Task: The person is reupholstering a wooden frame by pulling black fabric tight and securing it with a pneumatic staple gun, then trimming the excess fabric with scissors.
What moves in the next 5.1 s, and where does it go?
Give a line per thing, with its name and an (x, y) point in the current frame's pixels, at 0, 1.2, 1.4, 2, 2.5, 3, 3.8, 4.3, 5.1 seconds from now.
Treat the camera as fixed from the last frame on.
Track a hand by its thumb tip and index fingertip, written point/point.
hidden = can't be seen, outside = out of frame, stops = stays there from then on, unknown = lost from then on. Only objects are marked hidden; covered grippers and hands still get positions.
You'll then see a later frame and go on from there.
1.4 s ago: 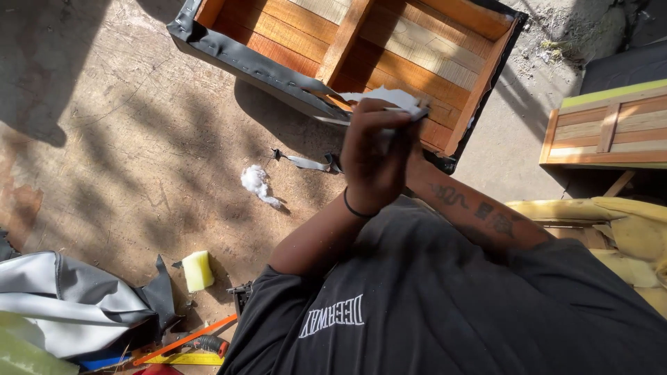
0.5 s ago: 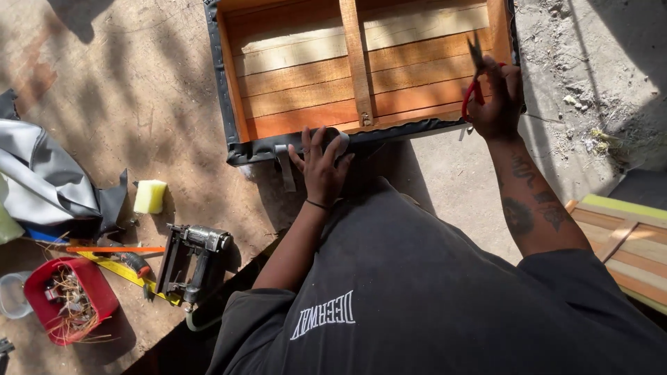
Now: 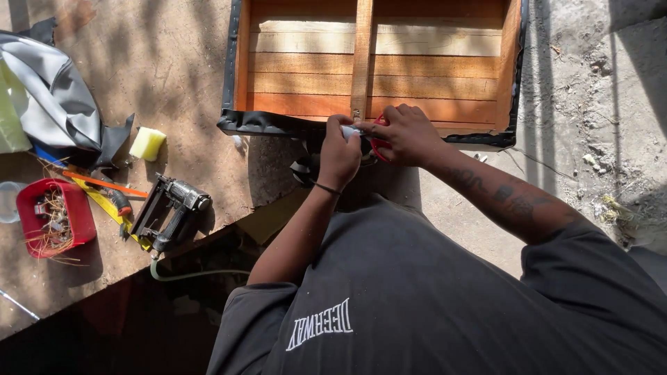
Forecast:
wooden frame with black upholstery: (364, 54) (364, 54) (364, 54) (364, 54) (364, 54) (364, 54) (364, 54) (364, 54) (352, 74)
red-handled scissors: (375, 135) (287, 138) (285, 142) (272, 142) (274, 141) (256, 134) (259, 120) (425, 148) (451, 131)
long black fabric strip: (348, 133) (301, 126) (275, 127) (271, 143) (277, 127) (287, 124) (376, 210) (183, 156) (195, 151)
left hand: (353, 133)/(350, 122) (333, 152)/(339, 133) (271, 164)/(268, 139) (225, 203)/(230, 191) (249, 193)/(251, 177) (282, 187)/(287, 171) (239, 214)/(255, 198) (130, 182)/(111, 178) (342, 186)/(353, 165)
right hand: (376, 153)/(370, 129) (292, 146)/(285, 128) (284, 157)/(283, 128) (273, 160)/(256, 126) (272, 157)/(281, 141) (257, 153)/(245, 124) (265, 133)/(254, 111) (413, 151)/(423, 123) (466, 116)/(468, 104)

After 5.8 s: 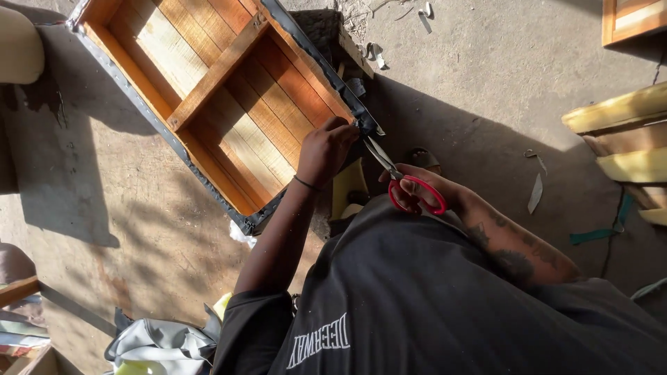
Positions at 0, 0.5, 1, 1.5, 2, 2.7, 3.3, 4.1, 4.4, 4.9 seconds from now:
red-handled scissors: (398, 175) (383, 171) (369, 168) (368, 167) (411, 193) (300, 182) (276, 199) (281, 208) (273, 214) (269, 214)
left hand: (355, 133)/(357, 135) (353, 132)/(354, 138) (350, 135)/(353, 135) (352, 141)/(350, 137) (338, 201)/(334, 214) (257, 217)/(251, 209) (262, 214)/(262, 218) (270, 203)/(270, 205) (267, 209)/(267, 213) (261, 207)/(259, 210)
right hand: (401, 178)/(383, 185) (392, 158)/(369, 185) (372, 151)/(345, 170) (373, 148)/(347, 165) (413, 207)/(406, 204) (314, 199)/(291, 178) (292, 212)/(264, 202) (294, 220)/(265, 211) (284, 233)/(264, 217) (280, 232)/(259, 216)

